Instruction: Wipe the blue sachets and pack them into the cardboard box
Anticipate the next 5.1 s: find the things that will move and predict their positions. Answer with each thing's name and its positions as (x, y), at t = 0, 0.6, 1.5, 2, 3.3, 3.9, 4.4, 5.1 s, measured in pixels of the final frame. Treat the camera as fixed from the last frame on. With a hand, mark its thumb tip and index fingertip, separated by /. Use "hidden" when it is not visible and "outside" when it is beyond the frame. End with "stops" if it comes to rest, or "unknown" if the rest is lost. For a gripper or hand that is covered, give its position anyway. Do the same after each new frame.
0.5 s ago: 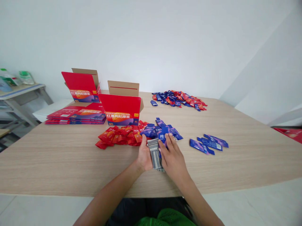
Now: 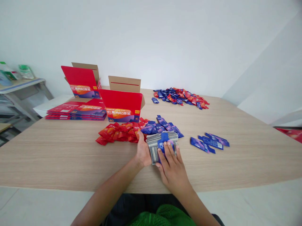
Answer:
grey striped cloth: (159, 147) (156, 146) (157, 147) (166, 146) (157, 144) (157, 152) (159, 145) (170, 149)
blue sachet: (165, 147) (161, 144) (160, 144) (154, 147) (160, 148) (159, 137) (158, 143) (153, 139)
left hand: (140, 132)/(166, 135) (141, 132)/(165, 134) (144, 134)/(165, 133) (140, 134)/(161, 135) (140, 131)/(164, 134) (144, 133)/(167, 136) (137, 133)/(164, 135) (142, 135)/(157, 137)
right hand: (158, 163)/(156, 150) (150, 159)/(156, 140) (143, 165)/(155, 135) (150, 162)/(151, 146) (158, 159)/(157, 145) (161, 148)/(154, 138) (154, 161)/(152, 146) (151, 154)/(149, 139)

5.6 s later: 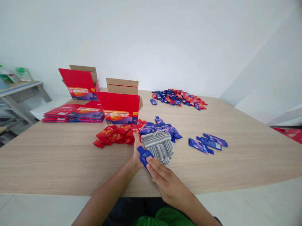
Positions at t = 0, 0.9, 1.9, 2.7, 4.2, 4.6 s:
grey striped cloth: (167, 152) (164, 155) (165, 159) (156, 156) (155, 152) (159, 152)
blue sachet: (147, 159) (171, 129) hidden hidden hidden hidden
blue sachet: (198, 146) (198, 146) (171, 142) (160, 139) (158, 148) (160, 157)
right hand: (159, 177)/(146, 164) (177, 131)/(172, 129) (177, 148)/(170, 141) (156, 146)/(153, 136) (145, 169)/(152, 140) (147, 177)/(154, 150)

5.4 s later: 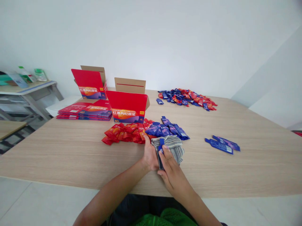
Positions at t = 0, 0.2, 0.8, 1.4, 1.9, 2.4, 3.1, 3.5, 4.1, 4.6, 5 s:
grey striped cloth: (170, 149) (170, 152) (163, 152) (167, 162) (166, 153) (178, 151) (164, 148) (168, 153) (171, 154) stops
blue sachet: (162, 154) (169, 157) (169, 148) (171, 140) (172, 160) (163, 147) (181, 157) (193, 129) (191, 133) stops
blue sachet: (220, 146) (220, 146) (220, 146) (220, 146) (220, 146) (220, 146) (220, 146) (220, 146) (217, 143) (201, 157) (203, 153)
blue sachet: (228, 143) (228, 143) (228, 143) (228, 143) (228, 143) (228, 143) (228, 143) (228, 143) (231, 144) (210, 159) (205, 160)
left hand: (146, 135)/(173, 137) (148, 135)/(175, 140) (148, 134)/(174, 140) (153, 139)/(179, 144) (148, 137)/(176, 142) (150, 137)/(168, 144) (144, 131)/(168, 133) (151, 132)/(173, 139) (152, 133)/(174, 140) stops
right hand: (160, 169)/(160, 153) (169, 168)/(165, 153) (169, 156)/(168, 143) (170, 149)/(163, 142) (171, 173)/(163, 161) (158, 160)/(157, 143) (189, 169)/(182, 151) (192, 130)/(188, 127) (211, 139)/(217, 137) (191, 158)/(198, 152) (201, 146)/(202, 148)

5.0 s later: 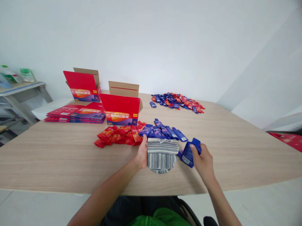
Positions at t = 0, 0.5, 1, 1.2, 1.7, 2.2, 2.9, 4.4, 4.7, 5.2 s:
grey striped cloth: (162, 155) (160, 156) (158, 161) (155, 159) (156, 151) (153, 150) (156, 149) (153, 149) (155, 158) (160, 147)
blue sachet: (191, 153) (180, 147) (163, 145) (162, 143) (163, 153) (160, 146) (158, 150) (157, 150) (159, 140) (153, 150)
left hand: (145, 135)/(165, 142) (146, 136)/(167, 143) (146, 136)/(167, 143) (144, 136)/(165, 141) (138, 136)/(163, 139) (140, 135)/(162, 138) (136, 134)/(161, 135) (139, 134)/(162, 137) (143, 136)/(164, 140) (138, 135)/(159, 135)
right hand: (190, 145)/(191, 148) (183, 139)/(182, 140) (167, 147)/(164, 139) (155, 153)/(156, 138) (155, 165)/(158, 151) (152, 160)/(153, 146) (158, 169)/(152, 151) (157, 156)/(154, 146) (155, 148)/(155, 138) (147, 162)/(149, 146)

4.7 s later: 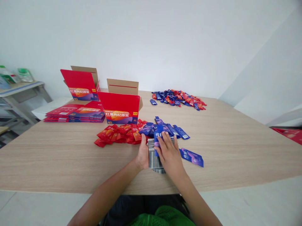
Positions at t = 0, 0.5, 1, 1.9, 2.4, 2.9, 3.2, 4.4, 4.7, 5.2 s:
grey striped cloth: (156, 157) (161, 146) (160, 147) (158, 156) (161, 155) (162, 155) (161, 153) (159, 154) (163, 148) (163, 147)
blue sachet: (160, 139) (153, 149) (155, 165) (157, 137) (170, 135) (179, 132) stops
blue sachet: (192, 158) (192, 158) (192, 158) (192, 158) (192, 158) (192, 158) (188, 155) (156, 148) (151, 142) (150, 148)
left hand: (144, 135)/(165, 138) (138, 133)/(160, 134) (139, 134)/(164, 137) (144, 136)/(164, 138) (143, 134)/(167, 140) (147, 134)/(167, 142) (144, 132)/(165, 140) (142, 134)/(163, 138) stops
right hand: (156, 147)/(156, 137) (148, 161)/(150, 145) (157, 175)/(151, 161) (152, 147)/(153, 133) (166, 139)/(167, 129) (180, 129)/(178, 125) (185, 151)/(185, 145) (149, 160)/(148, 143) (151, 159)/(150, 143) (151, 168)/(147, 151)

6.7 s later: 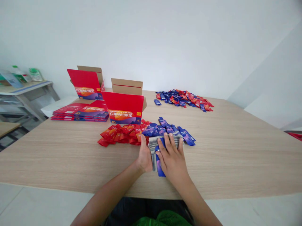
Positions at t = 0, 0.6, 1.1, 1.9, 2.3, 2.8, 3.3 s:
grey striped cloth: (159, 149) (162, 158) (161, 157) (166, 152) (163, 145) (167, 149) (168, 151)
blue sachet: (161, 158) (170, 140) (170, 140) (155, 141) (150, 142) (157, 160) (159, 143)
left hand: (143, 135)/(167, 138) (146, 136)/(172, 141) (144, 135)/(170, 140) (142, 136)/(165, 137) (138, 136)/(162, 135) (142, 136)/(171, 140) (144, 136)/(170, 140)
right hand: (158, 152)/(156, 141) (167, 133)/(173, 121) (166, 141)/(179, 130) (156, 153)/(154, 139) (156, 157)/(154, 144) (145, 176)/(154, 153) (157, 156)/(155, 139)

